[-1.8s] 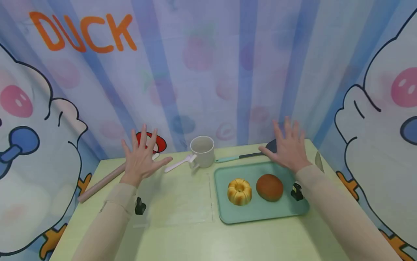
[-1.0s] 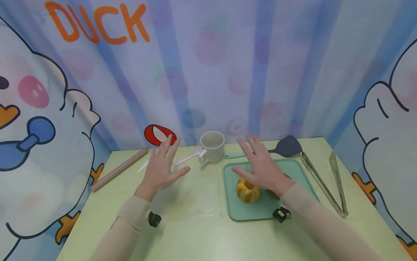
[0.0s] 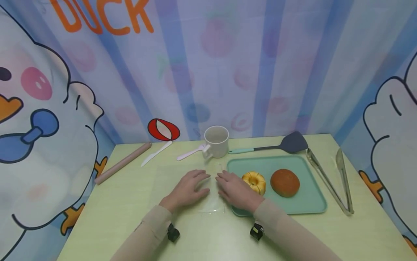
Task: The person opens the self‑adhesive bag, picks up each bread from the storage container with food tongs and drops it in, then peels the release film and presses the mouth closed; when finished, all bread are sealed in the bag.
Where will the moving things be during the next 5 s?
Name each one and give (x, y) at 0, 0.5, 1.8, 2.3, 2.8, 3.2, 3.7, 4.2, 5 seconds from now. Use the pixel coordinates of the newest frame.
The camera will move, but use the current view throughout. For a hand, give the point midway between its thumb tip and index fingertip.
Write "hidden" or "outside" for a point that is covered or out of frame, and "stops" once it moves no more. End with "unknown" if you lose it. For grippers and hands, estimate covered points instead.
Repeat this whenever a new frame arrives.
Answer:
left hand: (209, 178) (209, 181) (202, 178) (201, 179) (195, 173) (192, 170) stops
right hand: (216, 181) (217, 186) (217, 188) (217, 188) (213, 187) (214, 188) (225, 172) (264, 162) (315, 168)

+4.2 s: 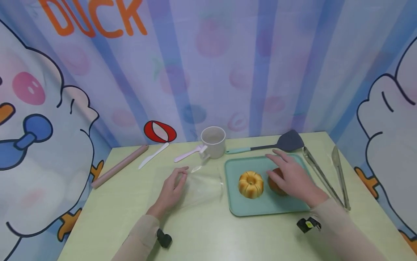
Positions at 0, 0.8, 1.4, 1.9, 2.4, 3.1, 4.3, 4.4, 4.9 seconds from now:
metal food tongs: (334, 180) (334, 180) (331, 177) (331, 175) (337, 174) (317, 179) (306, 191) stops
right hand: (261, 161) (312, 166) (322, 177) (325, 178) (331, 171) (314, 175) (299, 186) stops

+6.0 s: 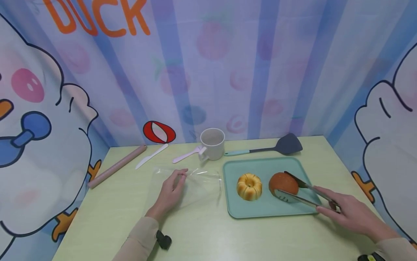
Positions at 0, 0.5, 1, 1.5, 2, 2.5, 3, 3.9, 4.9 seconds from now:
metal food tongs: (309, 196) (300, 183) (273, 176) (250, 179) (242, 181) (234, 180) (226, 181) (218, 183) (211, 184)
round brown bun: (283, 186) (273, 171) (247, 168) (224, 175) (217, 181) (209, 183) (201, 183) (193, 184) (187, 185)
left hand: (187, 172) (187, 172) (188, 172) (188, 171) (189, 172) (191, 173) (193, 174) (196, 174) (197, 174)
right hand: (305, 192) (295, 180) (271, 174) (249, 176) (241, 178) (232, 177) (222, 178) (215, 181) (212, 184)

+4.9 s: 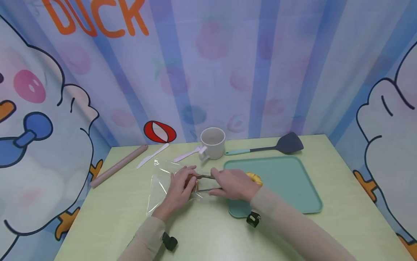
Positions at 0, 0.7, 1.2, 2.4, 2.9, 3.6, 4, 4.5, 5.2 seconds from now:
metal food tongs: (211, 183) (216, 183) (226, 182) (264, 174) (278, 184) (278, 192) (278, 191) (276, 184) (259, 178)
yellow fluted ring-shaped bread: (251, 185) (251, 185) (251, 185) (251, 185) (251, 185) (250, 186) (250, 186) (247, 180) (230, 174)
left hand: (197, 173) (193, 172) (191, 171) stops
right hand: (212, 183) (216, 182) (229, 182) (262, 176) (279, 186) (276, 191) (278, 193) (277, 188) (260, 180)

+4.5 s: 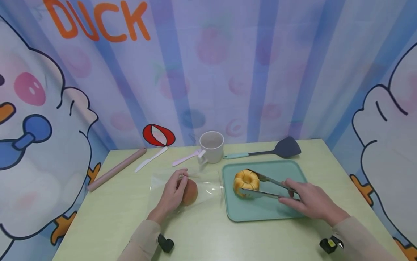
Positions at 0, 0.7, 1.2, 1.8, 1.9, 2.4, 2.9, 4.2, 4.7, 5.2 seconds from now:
metal food tongs: (274, 188) (258, 181) (248, 183) (242, 183) (240, 183) (235, 183) (233, 187) (277, 173) (313, 174) (329, 178)
yellow fluted ring-shaped bread: (246, 183) (229, 177) (219, 183) (216, 185) (214, 185) (210, 183) stops
right hand: (276, 191) (259, 183) (247, 182) (241, 181) (240, 182) (235, 182) (232, 185) (273, 171) (308, 171) (323, 175)

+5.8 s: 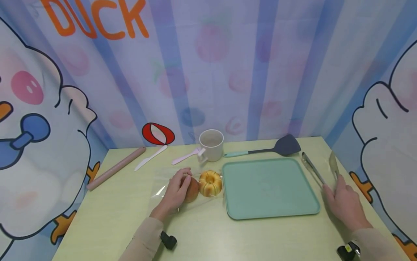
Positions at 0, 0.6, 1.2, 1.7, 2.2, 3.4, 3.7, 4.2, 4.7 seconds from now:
clear plastic self-adhesive bag: (188, 187) (188, 187) (188, 187) (188, 187) (188, 187) (190, 189) (195, 191) (203, 193) (210, 188)
round brown bun: (189, 189) (189, 189) (189, 189) (189, 189) (189, 189) (189, 192) (192, 192) (203, 191) (210, 185)
yellow fluted ring-shaped bread: (210, 183) (210, 183) (210, 183) (210, 183) (210, 183) (211, 183) (213, 178) (216, 170) (215, 167)
left hand: (192, 172) (192, 172) (193, 170) (206, 162) (215, 165) (216, 164) (210, 156) (199, 150) (194, 151)
right hand: (323, 177) (321, 176) (262, 176) (225, 190) (214, 195) (216, 193) (219, 189) (228, 177) (230, 168)

